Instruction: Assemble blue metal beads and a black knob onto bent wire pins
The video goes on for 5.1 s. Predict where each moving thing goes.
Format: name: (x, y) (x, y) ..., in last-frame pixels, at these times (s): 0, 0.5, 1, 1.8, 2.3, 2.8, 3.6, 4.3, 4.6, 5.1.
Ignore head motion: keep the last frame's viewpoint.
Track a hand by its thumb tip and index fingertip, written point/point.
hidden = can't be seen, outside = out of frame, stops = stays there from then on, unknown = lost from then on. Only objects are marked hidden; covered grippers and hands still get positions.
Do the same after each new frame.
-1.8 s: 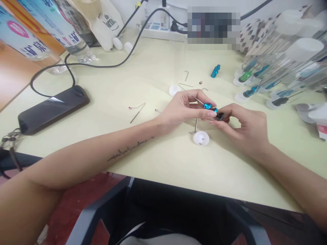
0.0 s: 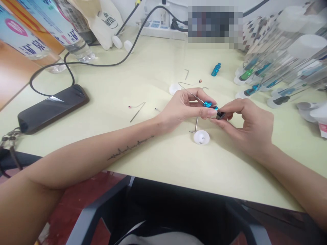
right hand: (215, 119)/(220, 117) (216, 118)/(218, 116) (214, 120)/(218, 117) (216, 120)/(219, 119) (214, 120)/(218, 118) (220, 117)/(216, 124) (212, 123)/(214, 120) (221, 119)/(217, 128) (220, 119)/(214, 128) (219, 120)/(214, 123)

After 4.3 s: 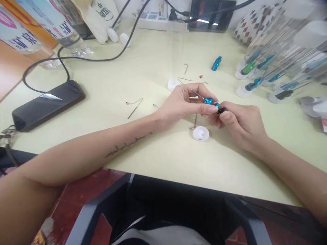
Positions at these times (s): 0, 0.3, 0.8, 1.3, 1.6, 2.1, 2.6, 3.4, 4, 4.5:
right hand: (221, 114)/(216, 124) (220, 114)/(214, 124) (219, 115)/(213, 119) (211, 119)/(215, 115) (211, 118)/(213, 115) (212, 117)/(212, 117) (210, 118)/(213, 119) (209, 120)/(212, 119) (209, 119)/(211, 119) (216, 117)/(211, 121)

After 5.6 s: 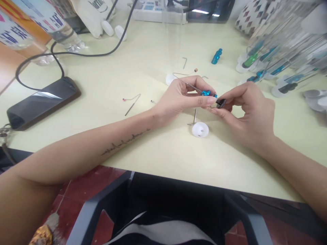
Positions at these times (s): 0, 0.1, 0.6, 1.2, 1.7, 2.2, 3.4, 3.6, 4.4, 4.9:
right hand: (211, 110)/(220, 103) (213, 110)/(221, 105) (210, 111)/(220, 104) (211, 112)/(221, 104) (212, 111)/(220, 104) (218, 108)/(217, 111) (217, 107)/(216, 112) (220, 107)/(218, 115) (213, 109)/(217, 109) (214, 109)/(216, 111)

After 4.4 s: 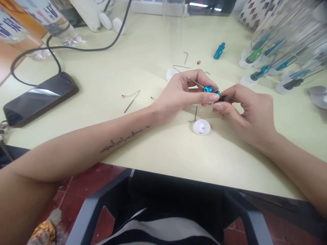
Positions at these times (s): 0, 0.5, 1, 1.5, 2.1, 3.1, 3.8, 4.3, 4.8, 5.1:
right hand: (215, 106)/(219, 106) (215, 105)/(217, 107) (218, 103)/(218, 107) (214, 107)/(220, 105) (214, 107)/(219, 106) (219, 105)/(215, 104) (215, 108)/(216, 102) (223, 101)/(217, 108) (215, 106)/(217, 103) (219, 104)/(216, 104)

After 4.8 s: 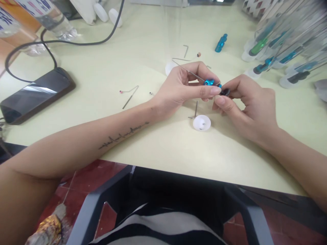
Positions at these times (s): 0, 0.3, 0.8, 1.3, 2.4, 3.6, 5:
small black knob: (225, 92) (224, 92) (223, 93) (225, 92) (223, 91) (223, 91) (217, 88)
left hand: (224, 91)/(216, 89) (224, 91)/(215, 88) (222, 92)/(216, 88) (222, 91)/(216, 88) (218, 90)/(215, 87) (218, 98)/(214, 85) (220, 90)/(210, 86)
right hand: (215, 100)/(218, 98) (220, 99)/(217, 98) (224, 96)/(218, 102) (220, 98)/(217, 103) (216, 100)/(219, 95) (225, 94)/(218, 107) (218, 94)/(213, 96)

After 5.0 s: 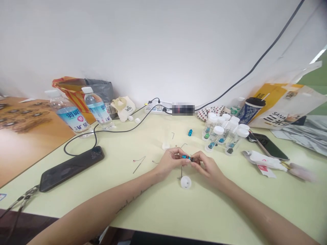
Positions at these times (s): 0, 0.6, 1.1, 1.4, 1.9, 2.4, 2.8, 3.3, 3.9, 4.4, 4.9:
right hand: (192, 163)/(191, 163) (190, 161)/(191, 162) (190, 161)/(193, 165) (190, 163)/(193, 166) (193, 165)/(193, 164) (193, 168)/(196, 168) (195, 163)/(195, 172) (191, 167)/(194, 164) (192, 167)/(195, 164) (195, 165)/(194, 169) (192, 168)/(195, 164)

